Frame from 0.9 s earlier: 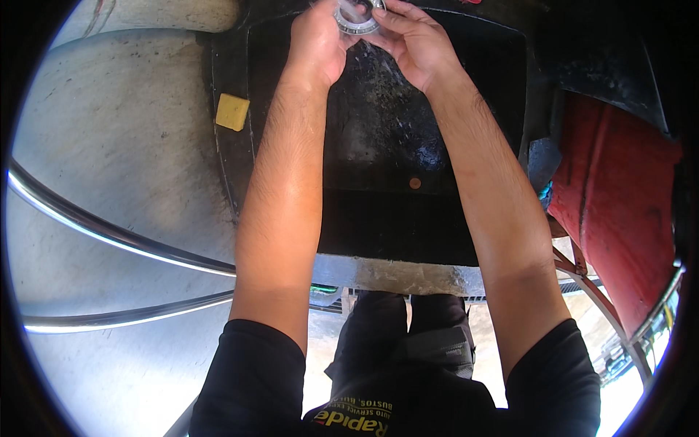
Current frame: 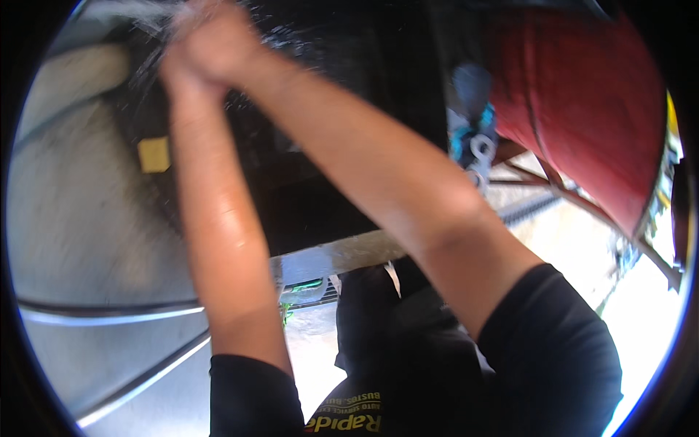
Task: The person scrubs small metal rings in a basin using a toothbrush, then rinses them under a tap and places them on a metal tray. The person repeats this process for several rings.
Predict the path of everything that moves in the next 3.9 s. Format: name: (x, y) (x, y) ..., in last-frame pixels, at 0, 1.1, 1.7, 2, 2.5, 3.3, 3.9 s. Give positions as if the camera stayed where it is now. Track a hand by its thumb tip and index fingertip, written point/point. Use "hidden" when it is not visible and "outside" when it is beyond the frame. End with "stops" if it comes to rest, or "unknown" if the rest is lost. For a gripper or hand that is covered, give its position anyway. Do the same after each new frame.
large tapered roller bearing: hidden (468, 184) (477, 183) hidden hidden (482, 192) (482, 192)
small tapered roller bearing: hidden (212, 25) (237, 21) (186, 38) (323, 103) (457, 202) (463, 205)
left hand: (198, 9)/(216, 3) (203, 5)/(215, 6) (208, 7)/(223, 4) (148, 36)/(176, 13) outside (232, 13)/(230, 11) (474, 151)/(485, 134)
right hand: (199, 16)/(198, 14) (465, 195)/(484, 178) (466, 181)/(484, 163) outside outside/(186, 2) (462, 197)/(458, 179) (457, 216)/(472, 201)

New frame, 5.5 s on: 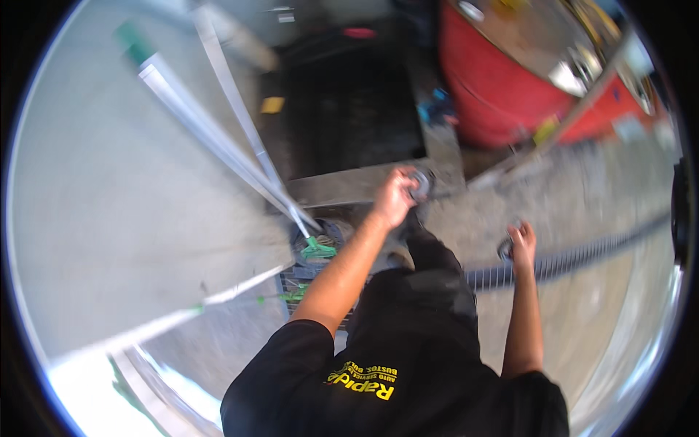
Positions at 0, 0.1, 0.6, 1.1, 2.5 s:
large tapered roller bearing: (507, 250) (513, 253) (444, 260) (286, 385) (196, 391)
small tapered roller bearing: hidden hidden (418, 246) (252, 396) (186, 383)
flat metal washer ring: (421, 184) (406, 214) (362, 380) outside (202, 392)
left hand: (410, 178)/(415, 169) (395, 209)/(398, 201) (368, 388)/(364, 387) outside (199, 391)/(201, 391)
right hand: (512, 230)/(516, 224) (516, 227)/(520, 219) (420, 262)/(405, 244) (257, 401)/(249, 394) (187, 387)/(187, 384)

